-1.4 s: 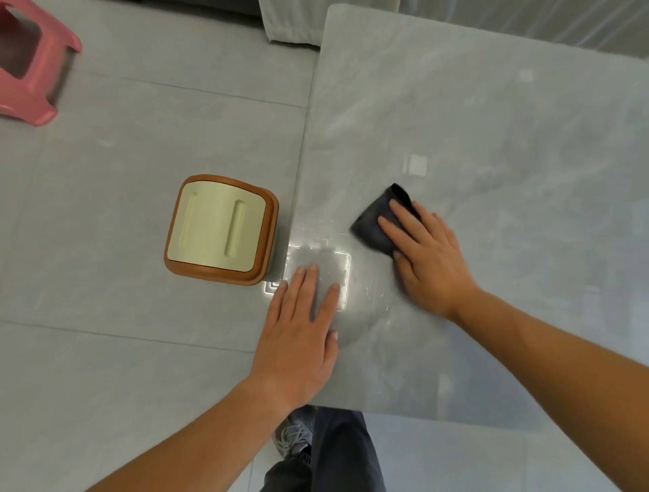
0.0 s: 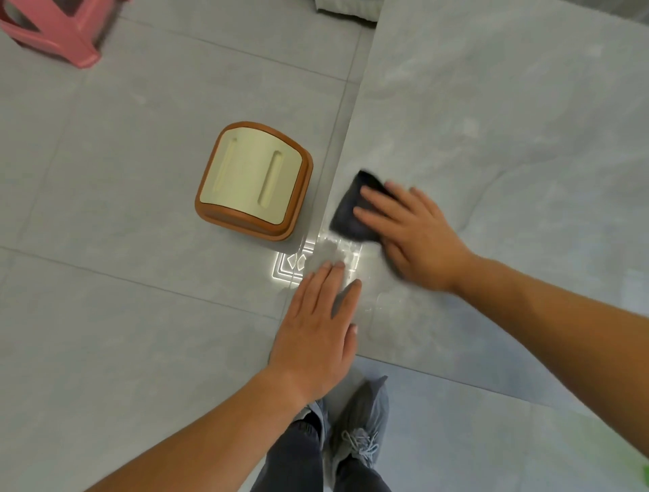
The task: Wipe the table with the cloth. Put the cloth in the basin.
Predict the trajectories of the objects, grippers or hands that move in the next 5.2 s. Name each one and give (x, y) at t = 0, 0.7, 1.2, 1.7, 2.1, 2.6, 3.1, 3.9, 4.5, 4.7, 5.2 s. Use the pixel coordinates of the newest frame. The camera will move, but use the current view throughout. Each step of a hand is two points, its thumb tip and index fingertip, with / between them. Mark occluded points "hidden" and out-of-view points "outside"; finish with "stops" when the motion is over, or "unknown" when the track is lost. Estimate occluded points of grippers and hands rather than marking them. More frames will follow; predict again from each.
dark gray folded cloth: (365, 210) (404, 259) (430, 288) (359, 255) (339, 224) (405, 310) (358, 309) (362, 324) (468, 334) (505, 345) (511, 358)
left hand: (351, 325)/(352, 280) (358, 326)/(350, 279) (363, 325)/(354, 278) (347, 352)/(344, 308) (336, 361)/(336, 314) (337, 364)/(327, 315) (322, 331)/(310, 291) (315, 291)/(319, 271) (395, 343)/(379, 297) (434, 344)/(422, 316) (511, 337)/(498, 324)
right hand: (385, 236)/(361, 207) (418, 300)/(400, 260) (437, 329)/(426, 284) (371, 291)/(354, 254) (346, 258)/(328, 222) (415, 350)/(401, 310) (352, 343)/(349, 306) (376, 351)/(354, 326) (455, 357)/(470, 326) (484, 364)/(505, 332) (526, 342)/(543, 330)

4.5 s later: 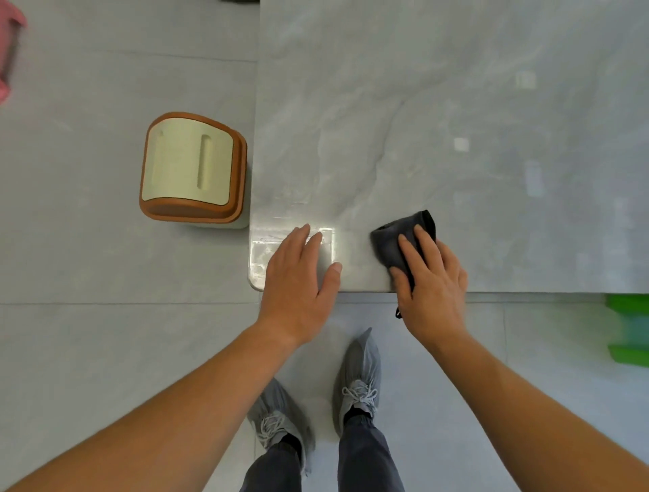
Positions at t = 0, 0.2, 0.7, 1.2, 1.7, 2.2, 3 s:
dark gray folded cloth: (405, 246) (437, 247) (442, 255) (546, 264) outside outside outside
left hand: (334, 262)/(318, 232) (368, 254)/(359, 239) (435, 235)/(425, 229) (540, 227)/(517, 227) outside outside outside
right hand: (398, 268)/(406, 239) (423, 267)/(436, 237) (452, 239)/(469, 228) (568, 248)/(562, 245) outside outside outside

